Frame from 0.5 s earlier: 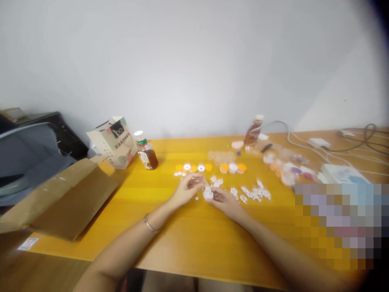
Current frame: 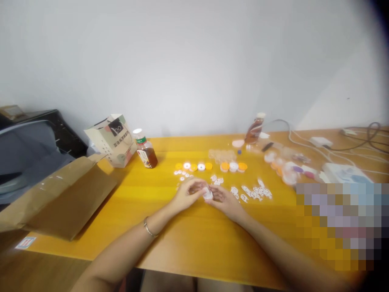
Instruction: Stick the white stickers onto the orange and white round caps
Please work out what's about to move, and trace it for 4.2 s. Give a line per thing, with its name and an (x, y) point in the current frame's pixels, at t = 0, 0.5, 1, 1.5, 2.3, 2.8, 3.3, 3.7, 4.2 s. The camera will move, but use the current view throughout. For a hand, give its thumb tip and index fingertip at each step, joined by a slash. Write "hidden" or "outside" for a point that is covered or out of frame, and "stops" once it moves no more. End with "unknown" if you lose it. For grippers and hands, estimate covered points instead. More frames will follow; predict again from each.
right hand: (207, 200)/(206, 189) (206, 200)/(208, 194) (207, 199)/(207, 195) (206, 201)/(206, 194) (206, 201)/(206, 196) (206, 201)/(209, 196) (207, 200)/(205, 194) (208, 201)/(203, 195) (206, 201)/(201, 191)

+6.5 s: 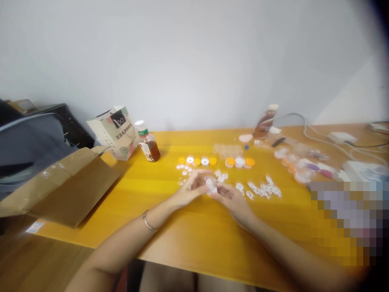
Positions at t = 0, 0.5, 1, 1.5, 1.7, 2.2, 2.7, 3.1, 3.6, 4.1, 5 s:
left hand: (210, 189)/(210, 176) (208, 185)/(201, 180) (204, 182)/(209, 179) (205, 183)/(209, 178) (207, 185)/(210, 177) (209, 187)/(210, 178) (209, 185)/(207, 178) (210, 188)/(209, 180) (210, 188)/(209, 180) (208, 187)/(212, 181) (209, 186)/(208, 183)

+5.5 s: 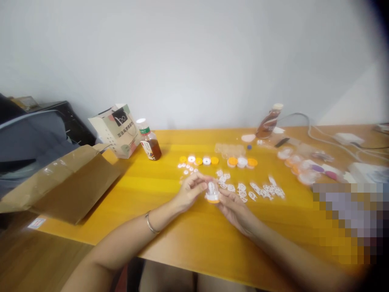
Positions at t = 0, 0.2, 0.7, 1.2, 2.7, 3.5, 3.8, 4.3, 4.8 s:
left hand: (207, 184)/(208, 181) (210, 187)/(207, 184) (211, 185)/(205, 183) (211, 189)/(209, 186) (213, 189)/(214, 176) (212, 191)/(210, 183) (209, 187)/(212, 178) (211, 189)/(215, 179) (208, 188)/(217, 179)
right hand: (219, 195)/(208, 187) (217, 196)/(208, 186) (214, 195)/(210, 185) stops

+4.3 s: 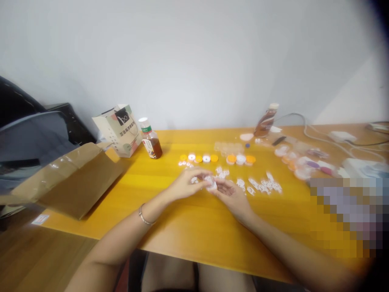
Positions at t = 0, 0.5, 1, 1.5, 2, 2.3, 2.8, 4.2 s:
white cap with orange rim: (211, 183) (211, 184) (210, 185) (212, 157) (211, 164) (210, 172) (207, 177) (206, 178)
left hand: (210, 183)/(214, 174) (208, 182)/(216, 174) (207, 181)/(214, 174) (213, 154)/(211, 147) (211, 160)/(210, 156) (209, 170)/(203, 168) (206, 175)/(204, 172) (202, 175)/(202, 169)
right hand: (211, 189)/(210, 181) (211, 190)/(210, 182) (212, 190)/(209, 182) (215, 164)/(212, 155) (215, 169)/(209, 161) (210, 178)/(211, 168) (209, 183)/(206, 175) (210, 183)/(205, 174)

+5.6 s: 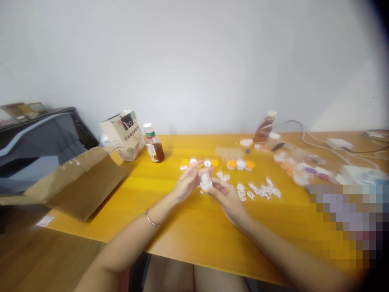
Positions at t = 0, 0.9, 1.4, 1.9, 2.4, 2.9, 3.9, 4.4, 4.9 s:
white cap with orange rim: (206, 182) (206, 182) (206, 188) (208, 179) (208, 179) (209, 179) (220, 171) hidden hidden
left hand: (199, 172)/(205, 164) (200, 173)/(205, 171) (205, 181)/(211, 180) (207, 185)/(211, 180) (209, 185)/(213, 179) (211, 183)/(212, 180) (220, 202)/(216, 178) (235, 257)/(246, 228) (235, 254)/(245, 229)
right hand: (208, 187)/(207, 179) (208, 187)/(208, 179) (210, 191)/(219, 186) (213, 184)/(216, 176) (211, 185)/(204, 184) (212, 185)/(207, 181) (220, 171)/(222, 169) unknown

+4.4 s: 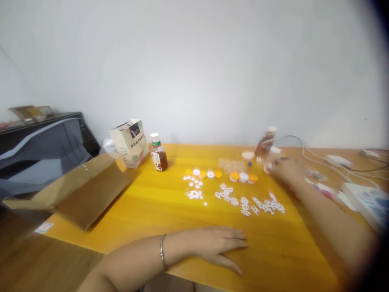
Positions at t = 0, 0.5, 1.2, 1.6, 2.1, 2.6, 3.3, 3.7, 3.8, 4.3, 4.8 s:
small round white sticker: (191, 184) (191, 184) (191, 184) (191, 182) (211, 211) (213, 205) (213, 206) (213, 206) (213, 206) hidden hidden
orange round cap: (188, 172) (188, 172) (188, 172) (188, 172) (188, 172) (188, 172) (189, 171) (190, 167) (200, 180) (213, 204) (213, 204)
left hand: (242, 276)/(252, 245) (242, 272)/(251, 246) (190, 184)/(193, 181) (191, 182)/(193, 183) (213, 212)/(212, 213) (214, 207)/(214, 206) (189, 173)/(190, 170) (192, 173)/(192, 168) (199, 185)/(200, 176) (215, 212)/(216, 202) (216, 212)/(213, 198)

